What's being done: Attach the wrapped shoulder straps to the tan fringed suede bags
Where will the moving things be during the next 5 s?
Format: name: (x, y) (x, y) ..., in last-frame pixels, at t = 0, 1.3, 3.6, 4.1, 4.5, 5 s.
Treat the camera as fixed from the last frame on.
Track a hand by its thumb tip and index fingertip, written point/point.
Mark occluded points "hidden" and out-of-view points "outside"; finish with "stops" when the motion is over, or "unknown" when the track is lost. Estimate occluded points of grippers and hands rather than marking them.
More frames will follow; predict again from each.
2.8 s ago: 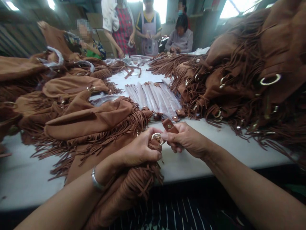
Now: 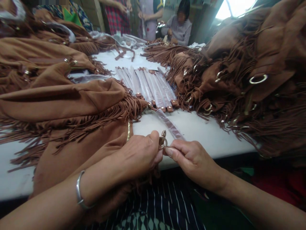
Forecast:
tan fringed suede bag: (84, 163) (84, 157) (28, 20) (54, 50) stops
plastic-wrapped shoulder strap: (171, 127) (170, 124) hidden (118, 70) stops
tan fringed suede bag: (67, 103) (67, 103) hidden (90, 142) (108, 142) (99, 135)
plastic-wrapped shoulder strap: (88, 77) (88, 77) (88, 77) (126, 114) (155, 86) (146, 86)
left hand: (160, 148)/(156, 145) (162, 166)/(159, 160) unknown
right hand: (167, 149)/(174, 160) (171, 159)/(177, 164) outside/(53, 3) (125, 109)/(125, 110) (166, 92)/(162, 97) (168, 103)/(155, 93)

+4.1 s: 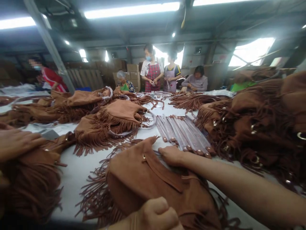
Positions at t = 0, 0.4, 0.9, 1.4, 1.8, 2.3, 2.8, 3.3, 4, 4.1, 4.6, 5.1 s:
tan fringed suede bag: (153, 185) (168, 188) (185, 185) (185, 185) (185, 185) (185, 185) (185, 185) (173, 180) (191, 182) (192, 186) (187, 184) (185, 183)
plastic-wrapped shoulder strap: (163, 158) (195, 137) (195, 139) (196, 138) (211, 141) (217, 153) (237, 151) (214, 167) (210, 161) (211, 163) (199, 166) (194, 166)
left hand: (182, 228)/outside (180, 227)/(179, 225) (173, 117)/(176, 122) (171, 111)/(172, 121) (189, 116)/(193, 122) (210, 142)/(216, 156) (225, 155)/(218, 163) (178, 140)/(172, 143) (185, 149)/(182, 146) (185, 152)/(183, 147) (187, 156)/(184, 156) (186, 160)/(184, 154)
right hand: (165, 155)/(164, 155) (201, 144)/(197, 148) (206, 156)/(193, 146) (198, 159)/(191, 153) (205, 162)/(201, 168) (217, 166)/(214, 168) (183, 113)/(181, 118) (194, 145)/(192, 158) (200, 149)/(202, 155) (204, 145)/(203, 152) (193, 150)/(190, 152) (191, 150)/(191, 157)

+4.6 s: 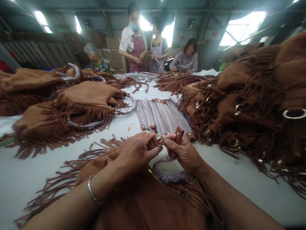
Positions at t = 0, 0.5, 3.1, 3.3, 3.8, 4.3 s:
tan fringed suede bag: (139, 201) (138, 198) outside outside (125, 189) (132, 189)
plastic-wrapped shoulder strap: (160, 171) (157, 172) hidden (167, 167) (161, 168) (161, 170)
left hand: (159, 147)/(155, 147) (158, 152)/(157, 145) (158, 146)/(152, 142) (159, 150)/(155, 142) (160, 150)/(157, 139) (161, 153)/(161, 140)

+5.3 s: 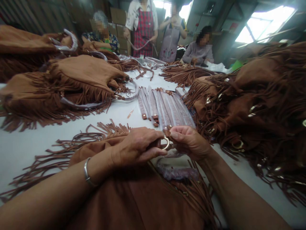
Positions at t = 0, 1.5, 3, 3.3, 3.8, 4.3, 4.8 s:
tan fringed suede bag: (131, 195) (134, 204) (134, 197) (137, 197) (137, 198) (133, 197) (133, 193)
plastic-wrapped shoulder strap: (164, 169) (177, 174) (163, 168) (169, 172) (171, 170) (171, 174) (170, 170)
left hand: (165, 154)/(165, 140) (168, 163)/(162, 148) (159, 142)/(160, 128) (164, 153)/(163, 141) (165, 152)/(159, 144) (163, 151)/(156, 145) (163, 146)/(158, 147)
right hand: (170, 132)/(173, 139) (178, 154)/(189, 164) (168, 139)/(162, 146) (177, 142)/(179, 150) (174, 148)/(174, 154) (171, 146)/(171, 150) (169, 146)/(172, 151)

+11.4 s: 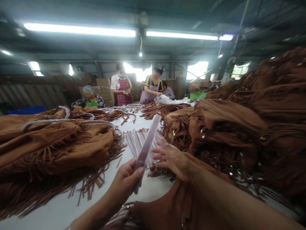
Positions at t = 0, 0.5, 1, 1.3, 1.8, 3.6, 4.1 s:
tan fringed suede bag: (184, 201) (184, 201) (184, 201) (184, 201) (184, 201) (101, 197) hidden
plastic-wrapped shoulder strap: (147, 147) (140, 194) (156, 218) outside outside hidden hidden
left hand: (147, 167)/(146, 169) (110, 166)/(124, 169) (125, 212)/(125, 197) (136, 209)/(138, 189) (143, 183)/(142, 183) (130, 184)/(124, 168) unknown
right hand: (161, 139)/(156, 144) (133, 213)/(140, 228) (177, 227)/(165, 209) outside (138, 196)/(135, 195) unknown

